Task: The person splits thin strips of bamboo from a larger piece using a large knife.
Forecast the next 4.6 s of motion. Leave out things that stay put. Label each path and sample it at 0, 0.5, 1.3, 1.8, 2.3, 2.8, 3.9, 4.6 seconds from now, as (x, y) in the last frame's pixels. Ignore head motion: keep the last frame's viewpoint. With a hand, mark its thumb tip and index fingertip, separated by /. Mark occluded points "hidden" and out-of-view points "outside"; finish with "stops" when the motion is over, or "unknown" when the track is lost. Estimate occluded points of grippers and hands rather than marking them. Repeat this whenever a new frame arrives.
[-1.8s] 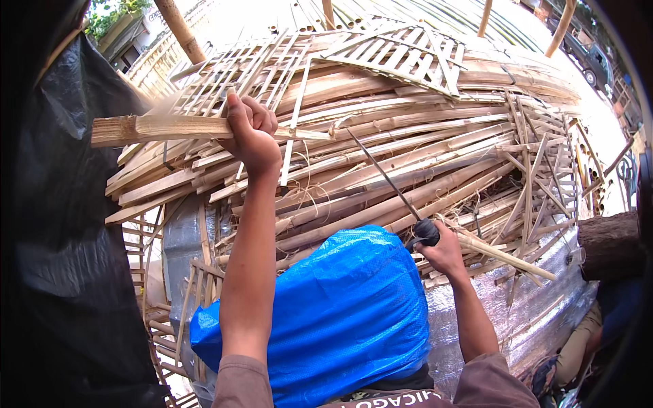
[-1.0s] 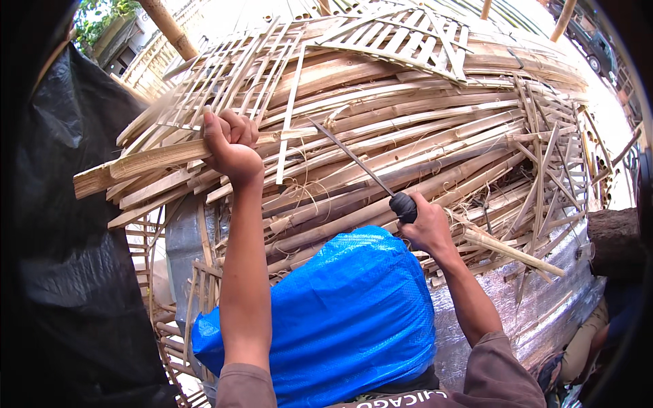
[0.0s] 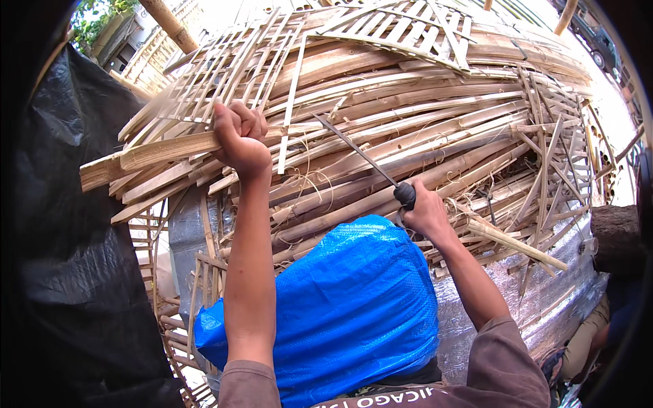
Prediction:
large knife with black handle: (375, 167) (372, 158) (357, 151) (358, 151) (373, 161) (371, 162) (372, 168) (368, 162)
split bamboo strip: (227, 140) (227, 143) (221, 148) (222, 148) (224, 152) (225, 156) (223, 142) (222, 143)

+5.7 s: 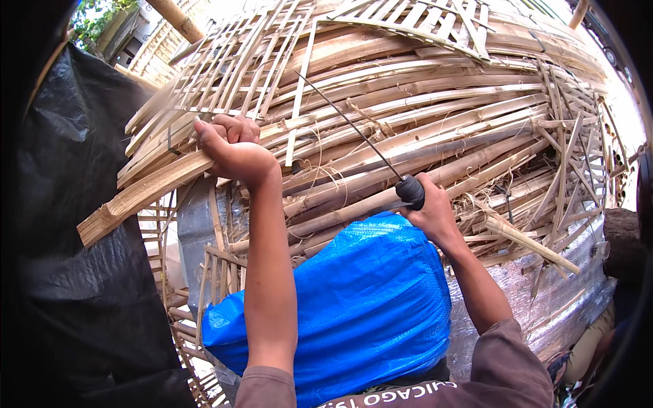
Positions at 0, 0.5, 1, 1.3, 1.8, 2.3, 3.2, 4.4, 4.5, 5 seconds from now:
large knife with black handle: (370, 145) (381, 155) (385, 158) (392, 157) (363, 152) (368, 148) (365, 147) (367, 142) (352, 147) (359, 125)
split bamboo strip: (225, 152) (226, 154) (224, 160) (212, 138) (225, 151) (232, 150) (228, 153) (223, 155) (224, 162) (220, 156)
left hand: (191, 121)/(227, 141) (192, 124)/(229, 149) (189, 132)/(226, 148) (174, 126)/(208, 132) (199, 123)/(229, 143) (205, 122)/(226, 137) (199, 127)/(221, 139) (204, 126)/(227, 139) (204, 128)/(229, 142) (201, 124)/(224, 139)

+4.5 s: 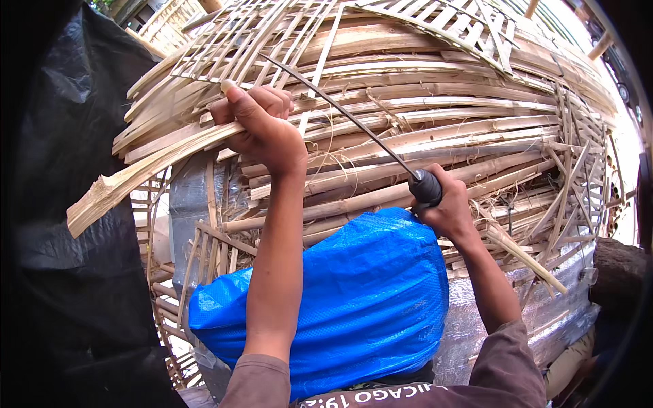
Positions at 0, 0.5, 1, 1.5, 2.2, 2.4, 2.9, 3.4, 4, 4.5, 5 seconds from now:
large knife with black handle: (369, 134) (381, 112) (393, 106) (391, 119) (388, 121) (397, 133) (391, 130) (390, 125) (403, 126) (402, 140) (399, 138)
split bamboo strip: (241, 125) (237, 118) (240, 121) (235, 123) (242, 124) (247, 122) (240, 128) (246, 126) (231, 132) stops
left hand: (225, 84)/(249, 105) (223, 79)/(245, 100) (228, 79)/(250, 100) (219, 88)/(239, 108) (221, 87)/(254, 108) (220, 83)/(251, 103) (216, 90)/(247, 108) (228, 85)/(256, 104) (198, 105)/(238, 123) (200, 109)/(227, 123) (202, 108)/(232, 123)
right hand: (417, 191)/(422, 173) (419, 196)/(423, 177) (424, 189)/(429, 171) (422, 189)/(426, 170) (420, 190)/(428, 170) (423, 184)/(429, 168) (424, 183)/(429, 164) (423, 198)/(431, 181) (426, 197)/(435, 181) (424, 189)/(432, 173) (425, 187)/(433, 172)

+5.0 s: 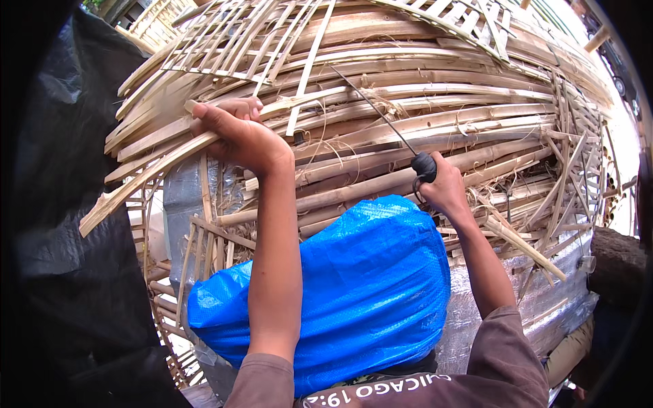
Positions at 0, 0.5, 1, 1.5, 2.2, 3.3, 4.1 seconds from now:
large knife with black handle: (393, 128) (413, 129) (408, 132) (379, 139) (381, 126) (379, 117) (392, 129)
split bamboo strip: (220, 133) (211, 90) (225, 97) (241, 119) (239, 121) (229, 128) (239, 131)
left hand: (192, 104)/(223, 118) (171, 75)/(200, 73) (174, 92)/(198, 88) (208, 103)/(228, 111) (218, 100)/(233, 110) (203, 112)/(222, 122) (211, 117)/(226, 128)
right hand: (421, 176)/(429, 161) (430, 191)/(438, 177) (424, 195)/(432, 180) (408, 196)/(417, 179) (410, 188)/(421, 172) (413, 183)/(420, 164) (415, 180)/(425, 162)

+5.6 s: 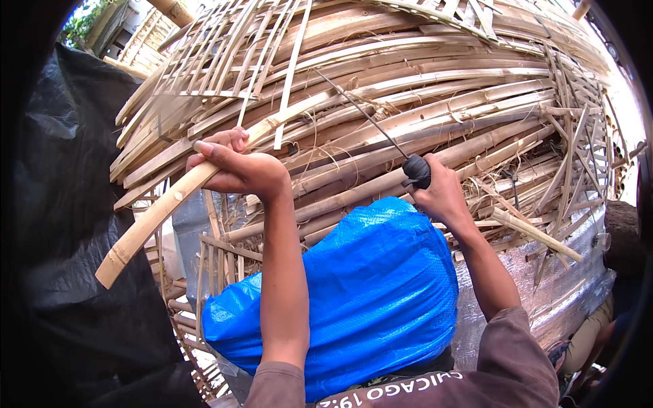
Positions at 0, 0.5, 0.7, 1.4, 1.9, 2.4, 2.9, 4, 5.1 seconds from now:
large knife with black handle: (382, 132) (377, 118) (390, 132) (388, 131) (381, 122) (404, 118) (453, 144) (268, 159) (187, 246)
split bamboo strip: (225, 155) (221, 156) (227, 152) (227, 155) (216, 159) (217, 158) (133, 178) (124, 283) (122, 258)
left hand: (196, 143)/(211, 150) (190, 148)/(206, 156) (198, 144)/(213, 152) (197, 146)/(213, 153) (193, 149)/(192, 155) (195, 149)/(199, 151) (101, 159)/(125, 170) (82, 273)/(100, 283) (73, 262)/(99, 256)
right hand: (416, 183)/(422, 167) (413, 188)/(423, 169) (417, 190)/(426, 171) (415, 182)/(424, 165) (414, 189)/(423, 173) (425, 193)/(432, 175) (426, 266)/(443, 242) (285, 231)/(294, 211) (255, 302)/(249, 273)

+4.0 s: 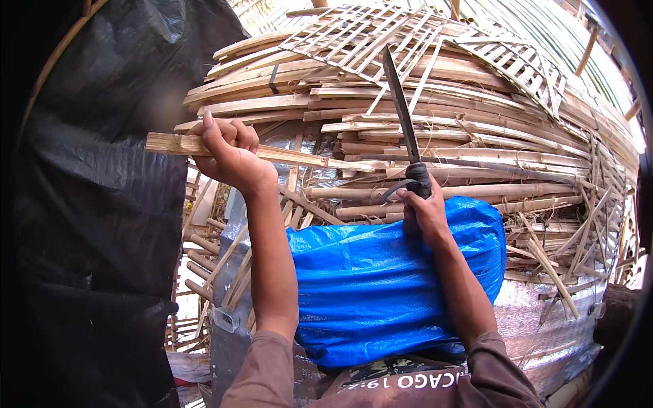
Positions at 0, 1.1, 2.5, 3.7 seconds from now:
large knife with black handle: (409, 135) (324, 162) (282, 164) (312, 154)
split bamboo strip: (255, 152) (276, 129) (281, 132) (285, 129)
left hand: (206, 113)/(219, 137) (215, 93)/(244, 112) (135, 56)/(154, 109) (178, 43)/(186, 85)
right hand: (399, 192)/(408, 181) (358, 236)/(366, 209) (339, 254)/(344, 219) (352, 233)/(360, 204)

